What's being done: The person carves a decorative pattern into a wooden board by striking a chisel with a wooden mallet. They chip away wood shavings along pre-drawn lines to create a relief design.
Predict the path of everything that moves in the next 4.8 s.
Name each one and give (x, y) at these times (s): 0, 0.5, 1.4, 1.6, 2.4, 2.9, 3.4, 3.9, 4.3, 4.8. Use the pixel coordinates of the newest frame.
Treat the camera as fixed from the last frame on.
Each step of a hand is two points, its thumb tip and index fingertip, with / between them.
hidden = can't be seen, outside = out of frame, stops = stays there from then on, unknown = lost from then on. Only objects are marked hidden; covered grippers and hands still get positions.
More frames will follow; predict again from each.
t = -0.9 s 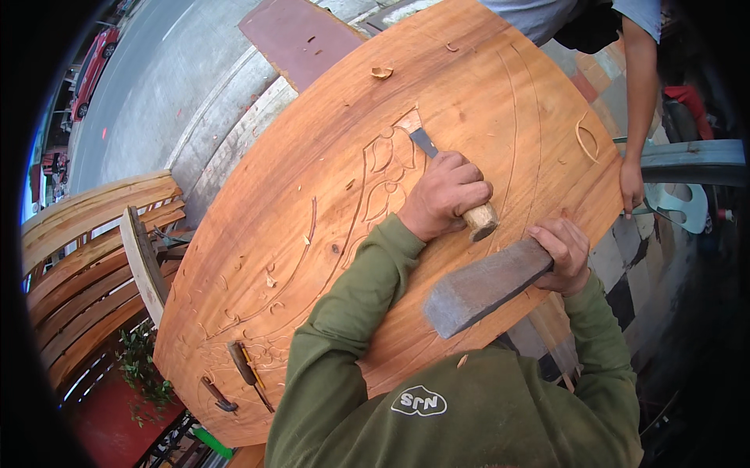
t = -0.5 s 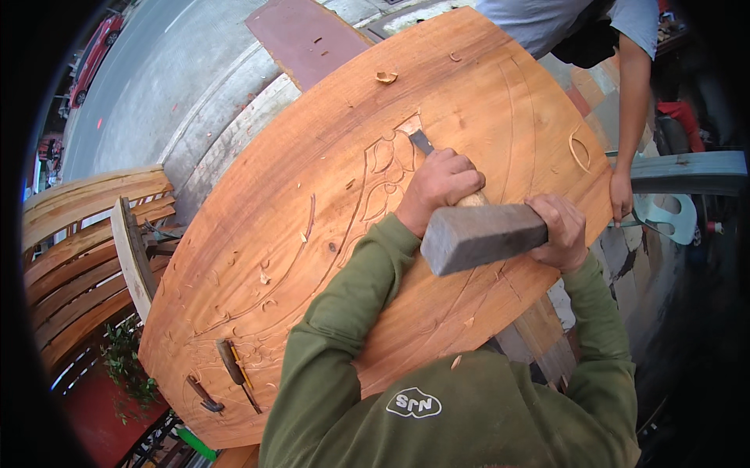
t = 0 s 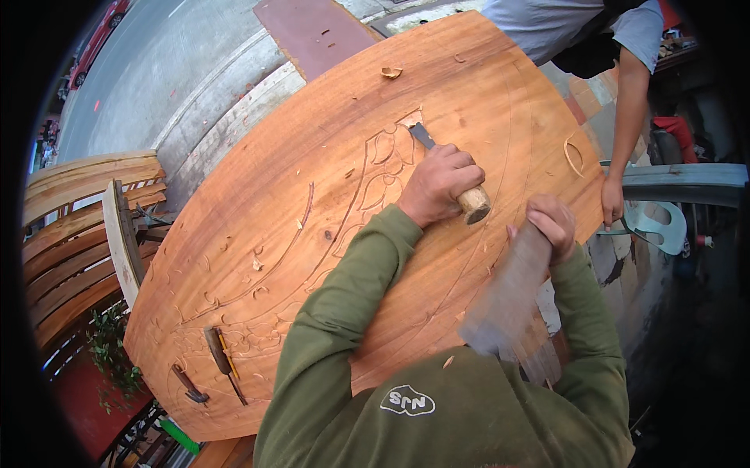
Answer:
wooden-handled flat chisel: (449, 171) (441, 171) (437, 170) (437, 166) (444, 172) (434, 171) (428, 166) (432, 165) (421, 153) (446, 177)
dark wooden block mallet: (510, 287) (499, 291) (478, 249) (470, 222) (476, 245) (488, 259) (489, 262) (490, 252) (482, 226) (499, 293)
left hand: (475, 196)/(474, 184) (466, 196)/(464, 186) (456, 198)/(461, 188) (460, 197)/(462, 190) (470, 203)/(469, 192) (457, 196)/(459, 186) (457, 188)/(451, 174) (460, 187)/(454, 172) (459, 171)/(454, 164) (461, 203)/(468, 192)
right hand: (511, 221)/(524, 200) (510, 229)/(525, 216) (510, 220)/(510, 206) (511, 208)/(510, 194) (511, 218)/(512, 195) (508, 231)/(519, 204) (505, 222)/(518, 196) (493, 211)/(514, 186) (503, 210)/(516, 179) (507, 256)/(525, 221)

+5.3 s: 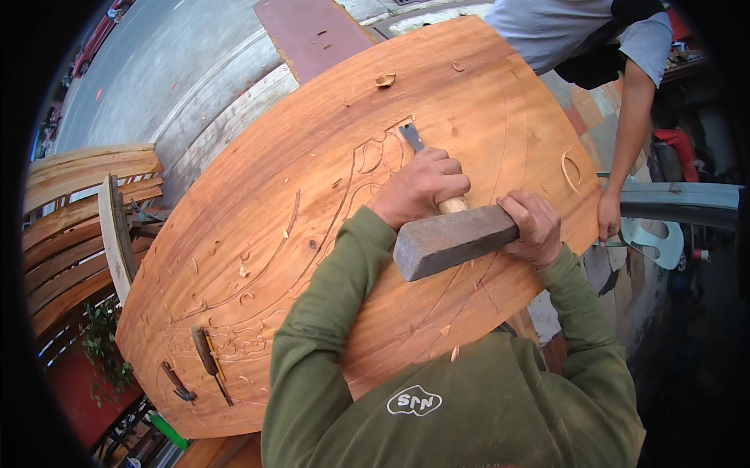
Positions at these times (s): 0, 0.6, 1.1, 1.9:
wooden-handled flat chisel: (432, 173) (432, 168) (388, 161) (321, 187)
dark wooden block mallet: (463, 238) (462, 232) (501, 199) (554, 166)
left hand: (456, 208)/(458, 195) (455, 200)/(453, 189) (424, 157)/(424, 152) (347, 170)/(335, 166)
right hand: (499, 230)/(507, 207) (498, 224)/(503, 198) (508, 226)/(532, 196) (542, 198)/(544, 187)

